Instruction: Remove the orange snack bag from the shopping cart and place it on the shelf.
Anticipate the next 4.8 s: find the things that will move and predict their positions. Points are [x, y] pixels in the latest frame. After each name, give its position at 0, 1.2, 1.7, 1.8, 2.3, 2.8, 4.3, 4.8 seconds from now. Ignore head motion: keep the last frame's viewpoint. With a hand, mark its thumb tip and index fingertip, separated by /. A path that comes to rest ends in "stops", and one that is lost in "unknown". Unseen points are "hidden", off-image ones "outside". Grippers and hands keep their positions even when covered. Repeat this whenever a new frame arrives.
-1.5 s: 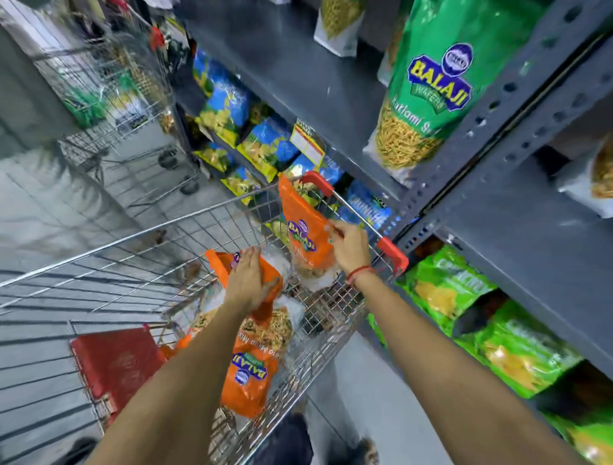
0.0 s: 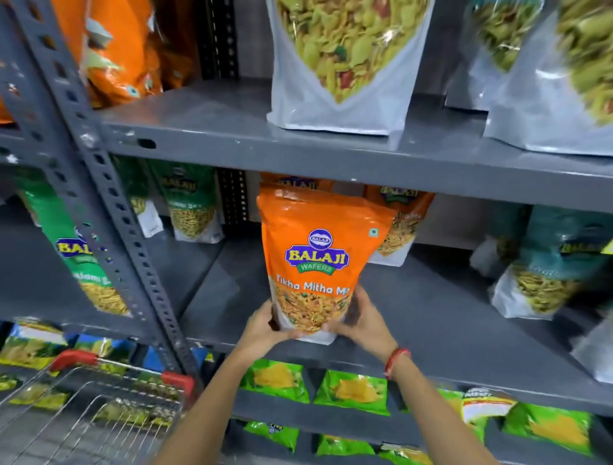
orange Balaji snack bag: [314, 264] [319, 242] stops
orange Balaji snack bag: outside outside outside outside outside [38, 420] [426, 254] [424, 261]
left hand: [304, 334]/[288, 305] [274, 320]/[266, 301] outside outside outside outside/[35, 462] [405, 303]/[395, 287] [393, 308]/[381, 293]
right hand: [323, 325]/[336, 282] [309, 312]/[320, 300] outside outside outside outside [431, 302]/[444, 270] [426, 323]/[440, 312]

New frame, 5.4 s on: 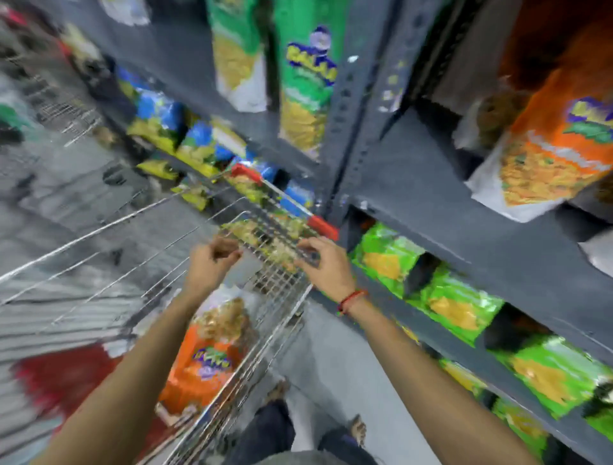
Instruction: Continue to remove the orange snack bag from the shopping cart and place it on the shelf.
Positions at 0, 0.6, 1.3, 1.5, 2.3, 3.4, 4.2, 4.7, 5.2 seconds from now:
orange Balaji snack bag: [211, 355] [196, 354] [213, 350] [205, 340] [327, 194] outside outside stops
left hand: [238, 256]/[235, 249] [192, 356]/[176, 351] [205, 350]/[197, 344] [187, 336]/[175, 324] [307, 184]/[295, 172] [513, 256]/[507, 228] [296, 276]/[295, 269] [196, 351]/[200, 357] [179, 337]/[190, 337]
right hand: [297, 263]/[299, 250] [216, 316]/[220, 321] [246, 328]/[232, 309] [238, 317]/[236, 299] [341, 251]/[348, 233] [579, 250]/outside [341, 272]/[349, 256] [207, 307]/[205, 292] [186, 318]/[185, 301]

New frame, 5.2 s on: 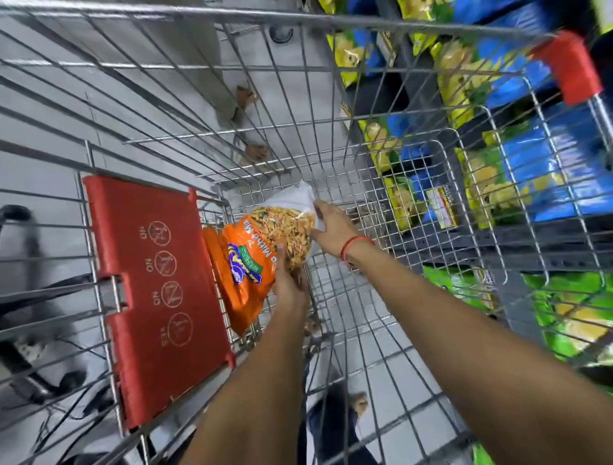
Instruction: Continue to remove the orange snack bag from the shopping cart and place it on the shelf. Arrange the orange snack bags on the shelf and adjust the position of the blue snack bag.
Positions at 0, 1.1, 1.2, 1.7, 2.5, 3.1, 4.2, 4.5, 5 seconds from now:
orange Balaji snack bag: [261, 254] outside hidden hidden hidden hidden hidden hidden hidden
left hand: [285, 244]/[291, 247] outside unknown
right hand: [306, 229]/[311, 204] outside outside unknown

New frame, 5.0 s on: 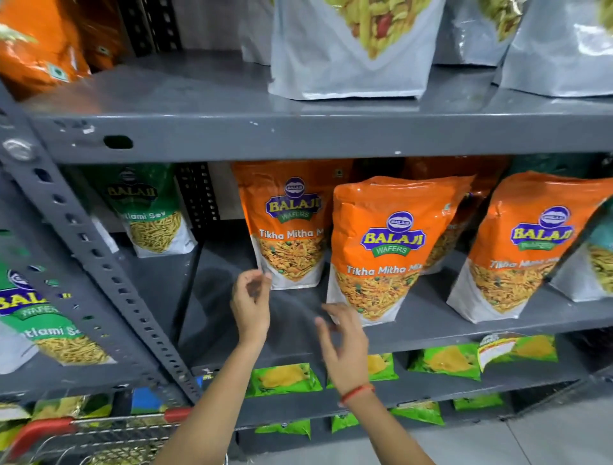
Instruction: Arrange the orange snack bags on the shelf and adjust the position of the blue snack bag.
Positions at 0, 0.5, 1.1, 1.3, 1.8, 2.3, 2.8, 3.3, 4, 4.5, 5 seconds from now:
orange Balaji snack bag: [462, 209] [462, 209] [462, 209] [462, 209] [443, 216] [427, 216] [416, 217] [416, 217] [416, 217] [416, 217] hidden
orange Balaji snack bag: [388, 249] [369, 253] [299, 261] [289, 261] stops
orange Balaji snack bag: [527, 244] [527, 244] [527, 244] [527, 244] [527, 244] [527, 244] [527, 244] [502, 246] [406, 247] [362, 252] [362, 252]
teal-blue Balaji snack bag: [589, 264] [589, 264] [589, 264] [589, 264] [589, 264] [589, 264] [589, 264] [589, 264] [589, 264] [589, 264] outside
left hand: [269, 276]/[266, 274] [353, 319]/[327, 277] [288, 324]/[251, 296] [353, 341]/[340, 326] [393, 261]/[389, 253] [374, 262]/[373, 269] [399, 294]/[390, 285] [488, 312]/[452, 278] [416, 315]/[380, 282] [572, 311]/[557, 275] [597, 296]/[552, 257]
right hand: [317, 317]/[318, 303] [365, 298]/[382, 272] [329, 306]/[345, 284] [379, 298]/[398, 286] [418, 284]/[436, 266] [398, 295]/[415, 269] [451, 312]/[451, 297] [521, 276]/[524, 265] [454, 287]/[458, 273] outside outside

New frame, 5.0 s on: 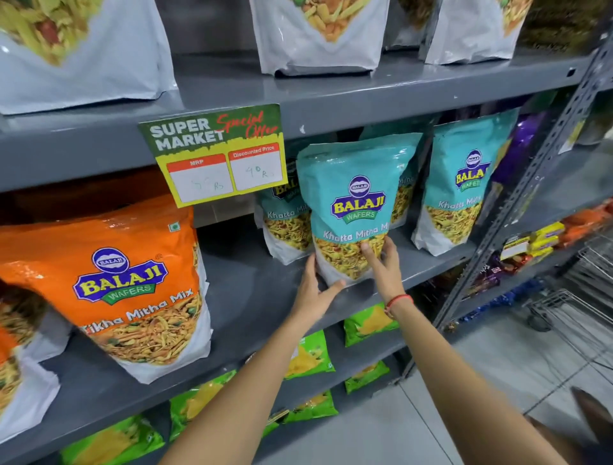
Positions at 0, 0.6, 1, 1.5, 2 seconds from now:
teal-blue Balaji snack bag: [354, 209] [324, 221] stops
teal-blue Balaji snack bag: [465, 182] [465, 182] [465, 182] [458, 180] [441, 191]
left hand: [346, 280]/[316, 249] [331, 298]/[296, 266] [422, 273]/[408, 243] [443, 234]/[414, 217] [427, 248]/[405, 230]
right hand: [360, 243]/[375, 234] [367, 255]/[380, 243] [463, 224]/[483, 223] [478, 206]/[483, 211] [459, 218]/[459, 220]

